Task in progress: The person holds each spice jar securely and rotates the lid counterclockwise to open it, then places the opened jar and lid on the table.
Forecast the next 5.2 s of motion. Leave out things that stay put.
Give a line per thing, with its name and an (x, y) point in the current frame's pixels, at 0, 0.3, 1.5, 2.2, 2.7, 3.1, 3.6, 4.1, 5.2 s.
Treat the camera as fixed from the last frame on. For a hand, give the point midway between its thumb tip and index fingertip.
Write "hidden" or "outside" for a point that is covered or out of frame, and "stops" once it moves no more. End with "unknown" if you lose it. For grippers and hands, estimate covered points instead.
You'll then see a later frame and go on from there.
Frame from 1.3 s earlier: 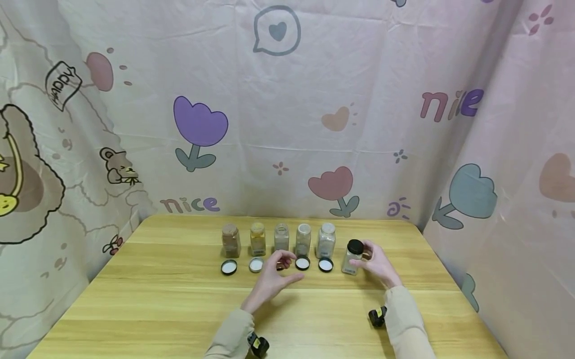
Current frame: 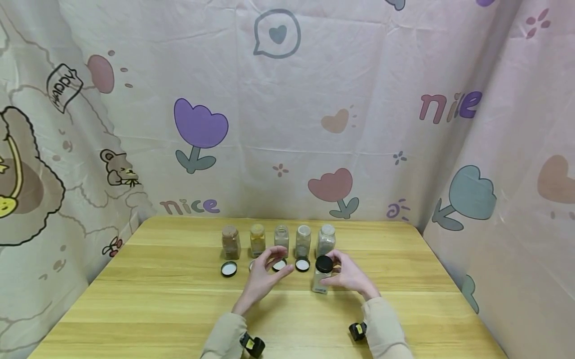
glass spice jar with pale contents: (322, 277) (310, 279) (293, 280) stops
black jar lid with white lining: (324, 263) (312, 265) (293, 265) stops
right hand: (317, 276) (304, 277) (285, 278) stops

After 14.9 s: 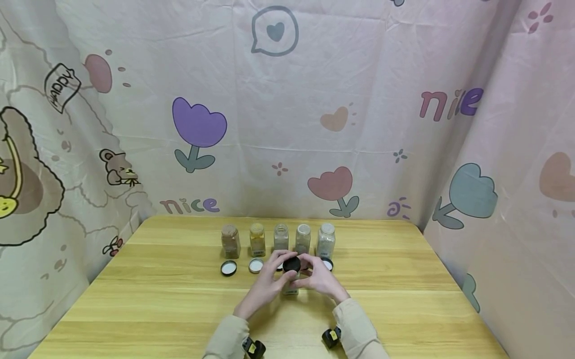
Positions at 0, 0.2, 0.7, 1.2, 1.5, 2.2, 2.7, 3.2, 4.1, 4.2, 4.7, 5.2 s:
glass spice jar with pale contents: (291, 279) (291, 280) (291, 279) (291, 279) (291, 279) (291, 280) (292, 280) (291, 281) (298, 282) (299, 282) (312, 284) (329, 281)
right hand: (283, 278) (284, 278) (284, 279) (284, 279) (284, 279) (284, 279) (283, 279) (283, 280) (290, 283) (293, 283) (307, 285) (324, 284)

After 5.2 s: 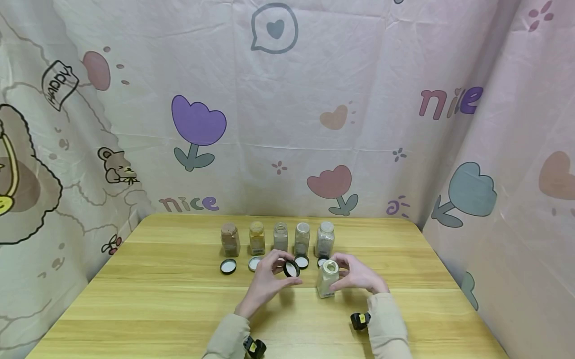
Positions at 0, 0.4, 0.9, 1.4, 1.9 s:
glass spice jar with pale contents: (328, 279) (341, 275) (348, 264) (350, 249) (349, 244)
black jar lid with white lining: (291, 269) (291, 271) (294, 274) (310, 278) (335, 273)
left hand: (292, 273) (293, 276) (295, 277) (308, 280) (333, 274)
right hand: (324, 282) (336, 278) (345, 264) (348, 246) (351, 244)

